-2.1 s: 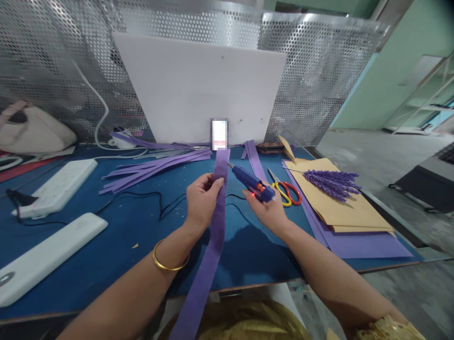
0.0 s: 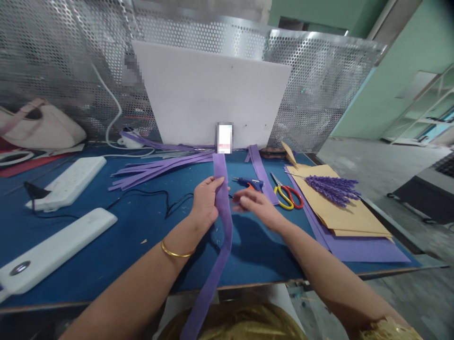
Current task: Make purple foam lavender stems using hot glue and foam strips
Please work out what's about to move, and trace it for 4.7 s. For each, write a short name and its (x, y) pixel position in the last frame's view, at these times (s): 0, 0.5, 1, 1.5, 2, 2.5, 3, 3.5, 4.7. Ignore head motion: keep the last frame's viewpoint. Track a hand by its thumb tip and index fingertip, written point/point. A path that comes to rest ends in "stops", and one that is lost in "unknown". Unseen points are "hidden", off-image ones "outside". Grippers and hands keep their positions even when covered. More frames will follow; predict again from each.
long purple foam strip: (226, 246) (256, 196) (266, 183) (265, 184) (287, 211) (269, 194) (269, 218) (277, 216) (283, 224)
left hand: (227, 178)/(222, 179) (211, 170)/(205, 174) (229, 183)/(223, 185) (231, 183)/(226, 185) (244, 193)/(238, 193) (248, 189)/(240, 187) (246, 190)/(241, 190) (243, 185)/(230, 179) (242, 185)/(227, 175)
right hand: (238, 199)/(236, 198) (256, 179)/(244, 192) (281, 173)/(288, 163) (276, 182)/(266, 166) (245, 202)/(237, 194) (255, 188)/(252, 191) (247, 195)/(252, 197) (257, 186)/(263, 191) (253, 188)/(260, 192)

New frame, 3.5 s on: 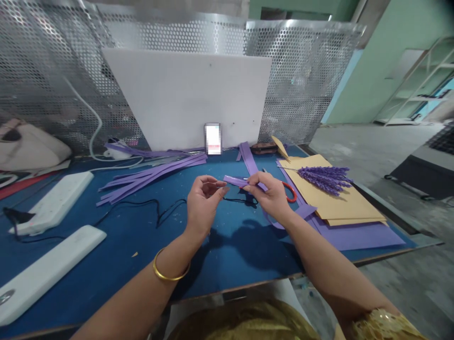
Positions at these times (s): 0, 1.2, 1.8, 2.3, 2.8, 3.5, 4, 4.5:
long purple foam strip: (267, 214) (273, 222) (273, 221) (273, 222) (259, 192) (254, 193) (268, 220) (269, 217)
left hand: (230, 187)/(217, 182) (228, 187)/(213, 178) (234, 190)/(233, 190) (237, 193)/(237, 193) (233, 191)/(233, 192) (235, 194)/(234, 197) (234, 194)/(235, 199) (231, 193)/(231, 198)
right hand: (245, 186)/(251, 191) (240, 188)/(249, 192) (242, 188)/(242, 192) (240, 190)/(240, 195) (243, 192)/(242, 186) (238, 195)/(239, 193) (240, 192)/(240, 197) (244, 187)/(245, 192)

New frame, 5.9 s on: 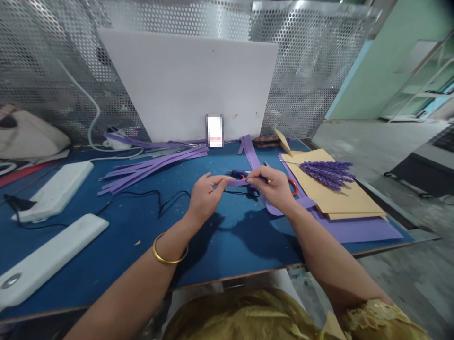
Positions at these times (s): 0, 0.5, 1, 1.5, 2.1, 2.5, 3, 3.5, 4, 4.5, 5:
long purple foam strip: (272, 210) (270, 211) (265, 211) stops
left hand: (232, 180)/(236, 185) (236, 184)/(238, 186) (237, 187)/(238, 196) (237, 188)/(239, 194) (234, 186)/(230, 193) (231, 184)/(227, 190) (233, 183)/(232, 189) (238, 189)/(239, 200) (233, 186)/(229, 193) (225, 174)/(224, 183) (235, 187)/(239, 194)
right hand: (248, 179)/(248, 183) (244, 184)/(242, 186) (242, 188)/(242, 189) (242, 186)/(242, 189) (243, 184)/(242, 188) (245, 181)/(244, 185) (244, 184)/(243, 188) (242, 187)/(242, 192) (245, 182)/(245, 186) (248, 180)/(247, 184) (243, 186)/(241, 189)

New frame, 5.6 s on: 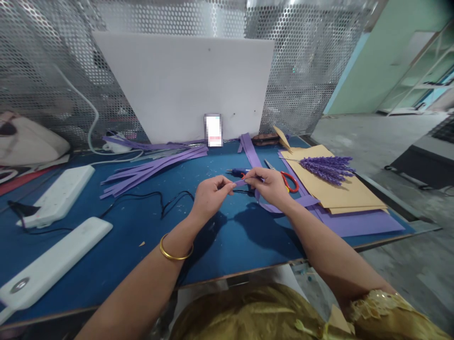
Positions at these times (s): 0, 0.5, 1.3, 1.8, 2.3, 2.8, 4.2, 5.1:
left hand: (234, 183)/(232, 191) (225, 177)/(226, 186) (239, 188)/(238, 199) (237, 186)/(229, 195) (232, 184)/(229, 191) (215, 168)/(215, 184) (237, 186)/(239, 191) (225, 170)/(221, 180)
right hand: (247, 179)/(246, 182) (249, 177)/(248, 180) (242, 187)/(241, 191) (243, 184)/(243, 187) (246, 180)/(245, 184) (253, 174)/(252, 177) (242, 185)/(242, 187) (246, 177)/(248, 179)

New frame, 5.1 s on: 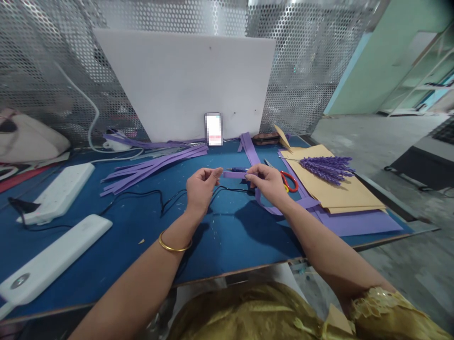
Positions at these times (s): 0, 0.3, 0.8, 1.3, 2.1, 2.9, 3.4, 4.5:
blue hot glue gun: (240, 170) (240, 170) (240, 170) (240, 170) (248, 175) (259, 148) (252, 166) (236, 185)
long purple foam strip: (268, 208) (267, 211) (233, 219) (175, 263) (193, 263) (200, 255) stops
left hand: (224, 169)/(220, 179) (231, 174)/(224, 180) (199, 155)/(194, 161) (203, 158)/(201, 165) (238, 180)/(234, 184) (223, 170)/(224, 175) (216, 169)/(218, 172) (213, 170)/(216, 172)
right hand: (246, 176)/(248, 178) (235, 185)/(236, 183) (228, 221)/(231, 226) (226, 215)/(228, 216) (246, 172)/(250, 178) (257, 164)/(261, 160) (247, 173)/(245, 171) (233, 193)/(243, 192)

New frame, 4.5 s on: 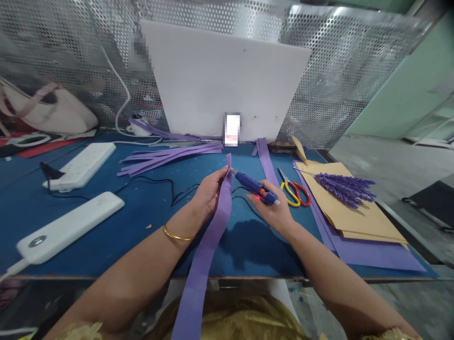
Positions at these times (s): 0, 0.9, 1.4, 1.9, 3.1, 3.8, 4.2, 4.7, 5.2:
left hand: (229, 168)/(232, 171) (231, 169)/(232, 171) (230, 167)/(231, 170) (229, 167)/(231, 170) (226, 165)/(227, 168) (225, 164)/(225, 168) stops

